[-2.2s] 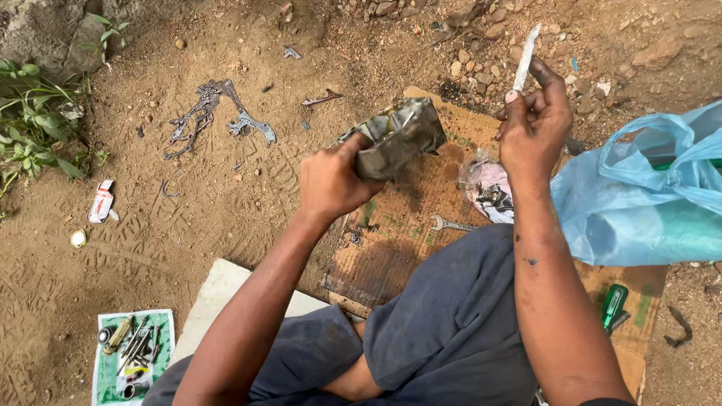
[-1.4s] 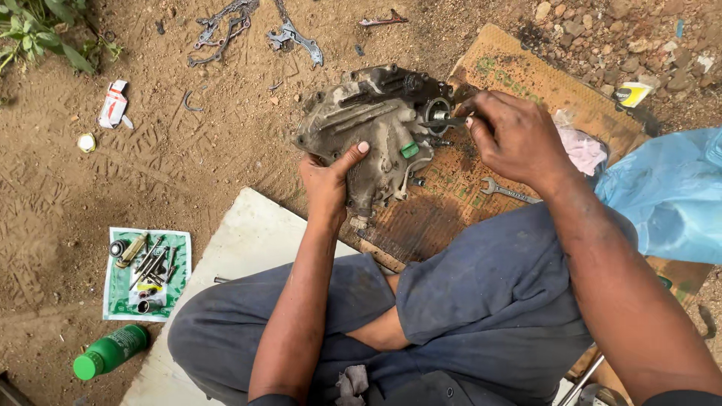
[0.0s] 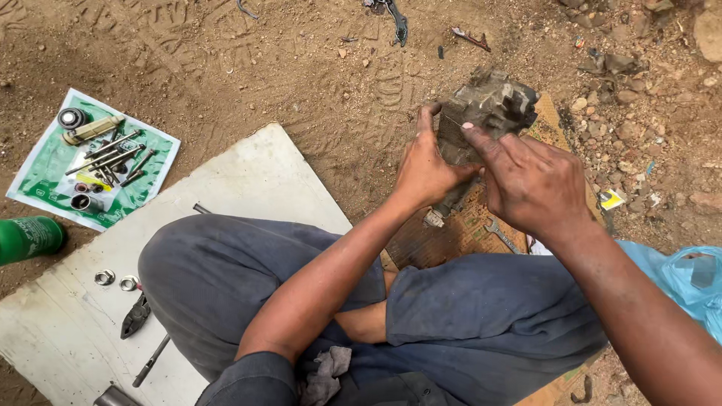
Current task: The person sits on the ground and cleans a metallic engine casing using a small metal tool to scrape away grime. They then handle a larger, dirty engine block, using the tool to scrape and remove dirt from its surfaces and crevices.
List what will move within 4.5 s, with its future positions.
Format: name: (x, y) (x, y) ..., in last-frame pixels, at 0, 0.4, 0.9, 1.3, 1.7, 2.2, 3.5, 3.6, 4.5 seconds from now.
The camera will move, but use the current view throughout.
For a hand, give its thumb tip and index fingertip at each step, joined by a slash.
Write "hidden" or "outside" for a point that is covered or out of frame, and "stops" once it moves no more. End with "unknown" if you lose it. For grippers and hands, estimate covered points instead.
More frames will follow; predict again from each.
grimy metal engine casing: (483, 122) (483, 127) (477, 125) (484, 120) (482, 152) (485, 159) (490, 139) (490, 143) (486, 131)
small flat metal scraper blade: (456, 122) (453, 143) (455, 118) (450, 140) (507, 108) (542, 114) (510, 126) (516, 125) (491, 141)
left hand: (480, 168)/(439, 100) (482, 171)/(440, 85) (479, 170)/(425, 81) (480, 171)/(429, 78) (483, 193)/(440, 96) (488, 193)/(456, 94) (487, 182)/(459, 89) (489, 180)/(458, 85) (487, 173)/(456, 81)
right hand: (494, 165)/(471, 133) (483, 178)/(460, 149) (485, 156)/(461, 125) (480, 176)/(467, 150) (538, 147)/(524, 114) (563, 149)/(531, 121) (536, 134)/(516, 114) (554, 132)/(526, 116) (523, 136)/(502, 131)

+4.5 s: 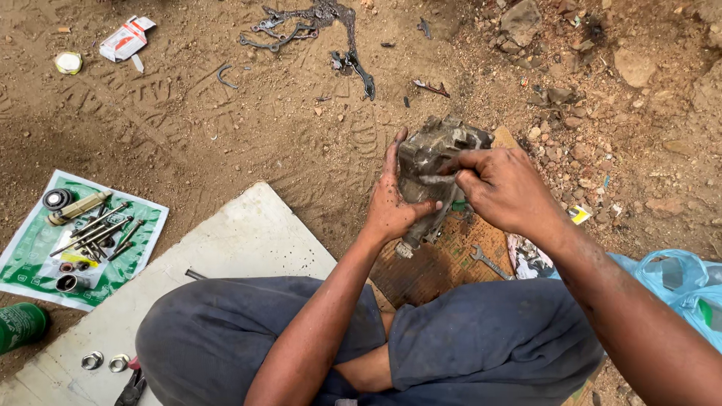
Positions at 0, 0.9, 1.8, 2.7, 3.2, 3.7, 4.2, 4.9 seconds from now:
grimy metal engine casing: (434, 169) (425, 175) (416, 167) (418, 170) (419, 161) (419, 171) (421, 169) (431, 171)
small flat metal scraper blade: (440, 179) (437, 165) (405, 195) (424, 152) (420, 149) (425, 154) (426, 150) (453, 143)
left hand: (441, 206)/(402, 128) (436, 198)/(388, 124) (425, 194)/(375, 125) (432, 200)/(382, 125) (433, 196)/(384, 121) (434, 197)/(385, 121) (434, 197)/(388, 122) (437, 203)/(393, 127)
right hand: (466, 173)/(448, 169) (462, 171)/(443, 160) (418, 189)/(411, 178) (441, 150)/(434, 148) (441, 163)/(433, 152) (453, 133)/(447, 139) (439, 154)/(435, 144) (472, 147)/(457, 134)

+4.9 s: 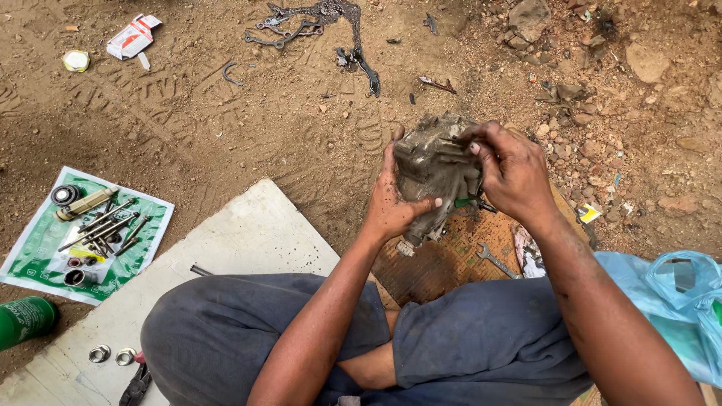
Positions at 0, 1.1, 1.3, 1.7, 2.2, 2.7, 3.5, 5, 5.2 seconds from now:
small flat metal scraper blade: (460, 143) (448, 165) (455, 161) (473, 138) (448, 171) (456, 159) (442, 165) (438, 155) (438, 156)
left hand: (443, 204)/(399, 127) (445, 213)/(417, 127) (444, 214)/(415, 131) (445, 217)/(415, 134) (447, 212)/(419, 125) (444, 213)/(415, 127) stops
right hand: (480, 148)/(464, 135) (465, 167)/(458, 156) (474, 164)/(465, 155) (485, 138)/(479, 130) (467, 171)/(459, 164) (476, 160)/(466, 157) (458, 170)/(450, 165) (456, 152)/(446, 144) (444, 185)/(434, 176)

